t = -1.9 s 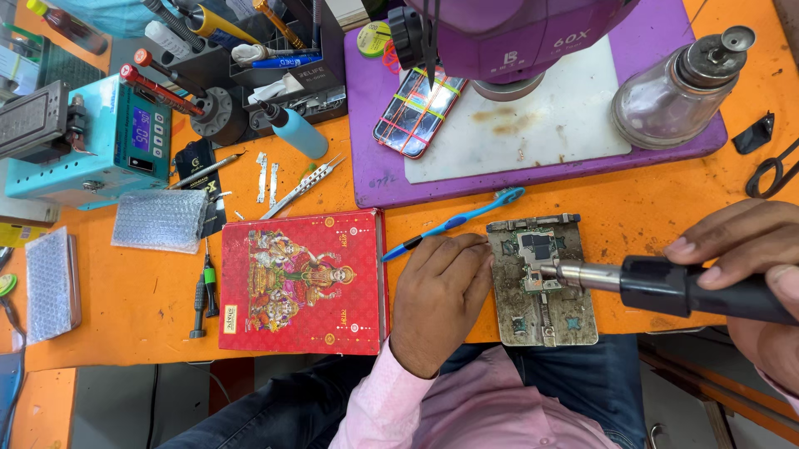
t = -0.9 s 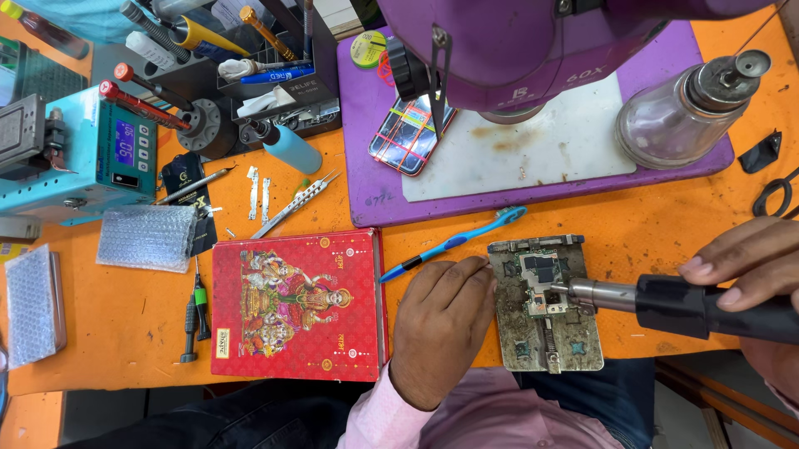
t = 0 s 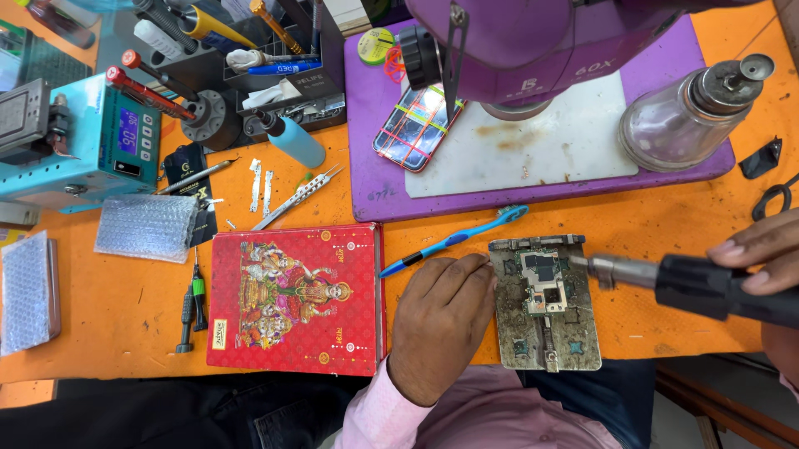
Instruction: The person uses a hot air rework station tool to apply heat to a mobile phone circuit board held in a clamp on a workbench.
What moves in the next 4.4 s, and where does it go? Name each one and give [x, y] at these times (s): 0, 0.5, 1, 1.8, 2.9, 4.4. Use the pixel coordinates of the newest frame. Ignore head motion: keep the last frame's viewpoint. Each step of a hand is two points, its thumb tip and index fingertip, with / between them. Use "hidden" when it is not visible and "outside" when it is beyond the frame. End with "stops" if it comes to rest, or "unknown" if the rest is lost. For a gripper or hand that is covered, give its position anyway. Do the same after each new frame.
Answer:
black hot air gun with metal nozzle: [709, 287] [705, 281] [696, 283] [701, 305] [672, 287] [664, 301]
right hand: [755, 300]/[746, 284] [777, 288]/[753, 292] outside/[749, 294] outside/[742, 293] [782, 293]/[722, 296] [762, 292]/[707, 306]

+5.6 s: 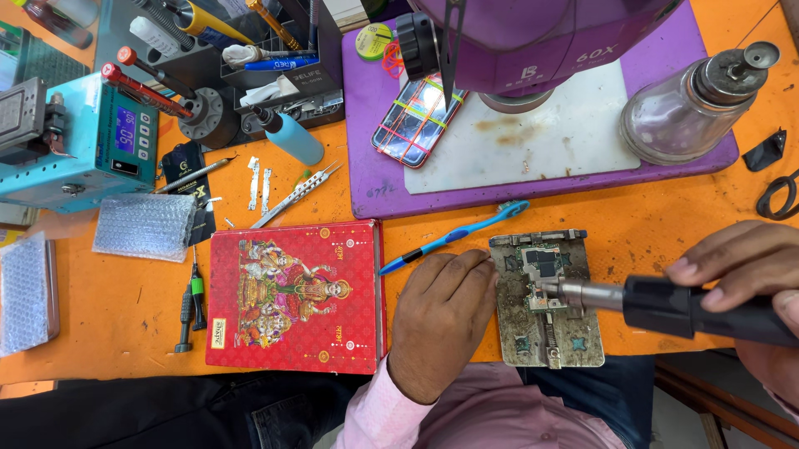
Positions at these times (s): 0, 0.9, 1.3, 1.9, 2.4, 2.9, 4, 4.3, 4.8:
black hot air gun with metal nozzle: [677, 308] [685, 326] [674, 304] [680, 309] [683, 303] [694, 304] [704, 304] [700, 296] [699, 296]
right hand: [780, 287]/[721, 303] [786, 283]/[717, 308] [768, 281]/[712, 295] [773, 275]/[719, 296] [782, 271]/[725, 294] [774, 276]/[729, 293] [743, 298]/[735, 289] [764, 285]/[741, 292] [768, 284]/[736, 287]

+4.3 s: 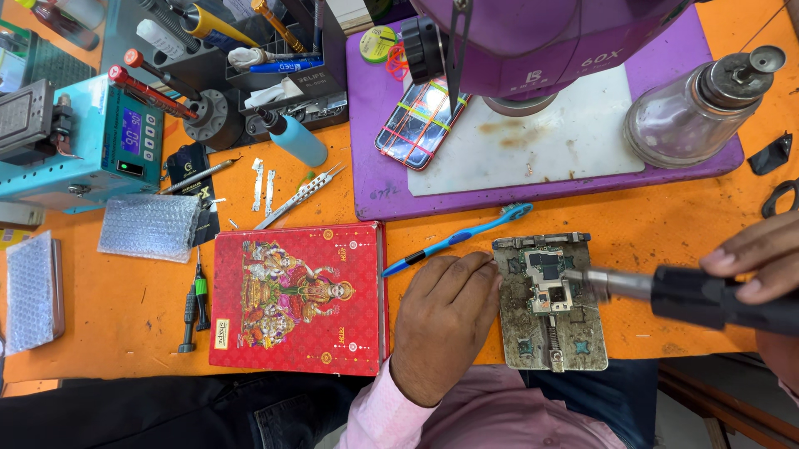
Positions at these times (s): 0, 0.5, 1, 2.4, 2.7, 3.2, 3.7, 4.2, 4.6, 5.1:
black hot air gun with metal nozzle: [705, 298] [704, 299] [703, 302] [665, 280] [667, 294] [666, 288] [665, 283] [674, 279] [697, 309] [708, 306]
right hand: [770, 287]/[747, 294] [774, 286]/[743, 289] [781, 285]/[739, 290] [759, 287]/[713, 293] [761, 286]/[711, 293] [763, 288]/[711, 294] [766, 286]/[712, 294] [775, 276]/[728, 293] [798, 272]/[740, 297] [776, 285]/[740, 294]

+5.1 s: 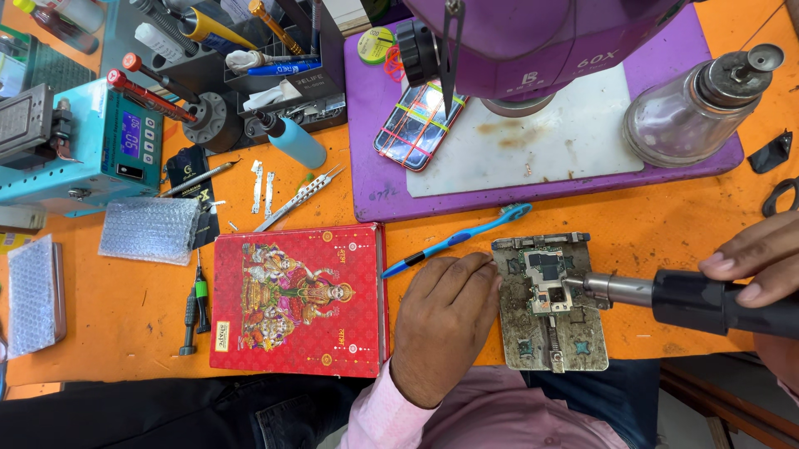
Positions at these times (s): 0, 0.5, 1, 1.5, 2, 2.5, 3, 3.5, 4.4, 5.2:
black hot air gun with metal nozzle: [708, 303] [712, 311] [709, 312] [706, 303] [688, 288] [685, 289] [678, 286] [666, 277] [665, 298] [661, 276]
right hand: [776, 282]/[740, 291] [742, 299]/[739, 292] [745, 296]/[739, 294] [767, 285]/[738, 289] [793, 267]/[737, 289] [789, 266]/[732, 290] [776, 268]/[728, 288] [765, 278]/[717, 292] [751, 283]/[701, 290] [760, 278]/[708, 286]

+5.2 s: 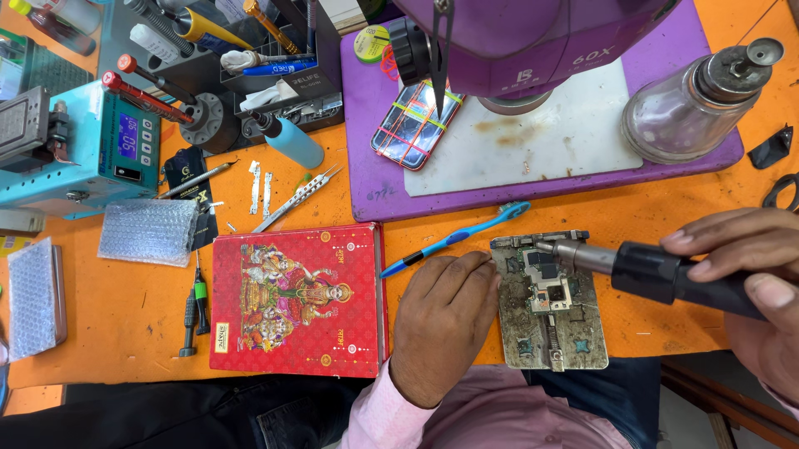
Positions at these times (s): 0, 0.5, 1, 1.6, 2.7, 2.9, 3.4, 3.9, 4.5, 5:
black hot air gun with metal nozzle: [662, 274] [665, 280] [665, 286] [681, 294] [708, 298] [715, 297] [714, 296] [706, 298] [699, 300] [687, 303]
right hand: [762, 276]/[709, 284] [765, 275]/[712, 285] [767, 274]/[713, 287] [780, 269]/[727, 290] [786, 287]/[747, 284] [794, 287]/[748, 282] [781, 280]/[747, 283] [788, 281]/[745, 281] [790, 275]/[738, 288] [789, 273]/[729, 292]

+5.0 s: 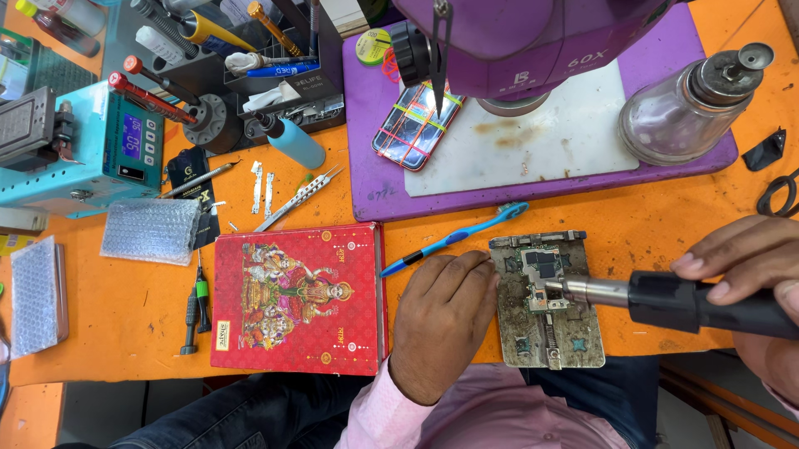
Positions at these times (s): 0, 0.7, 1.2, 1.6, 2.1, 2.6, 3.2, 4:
black hot air gun with metal nozzle: [682, 302] [665, 292] [666, 294] [668, 280] [674, 280] [685, 285] [699, 300] [703, 299]
right hand: [780, 272]/[722, 291] [760, 286]/[703, 293] [762, 287]/[708, 297] [772, 280]/[718, 289] [782, 270]/[726, 291] [781, 277]/[738, 288] [788, 275]/[736, 283] [781, 303]/[739, 283]

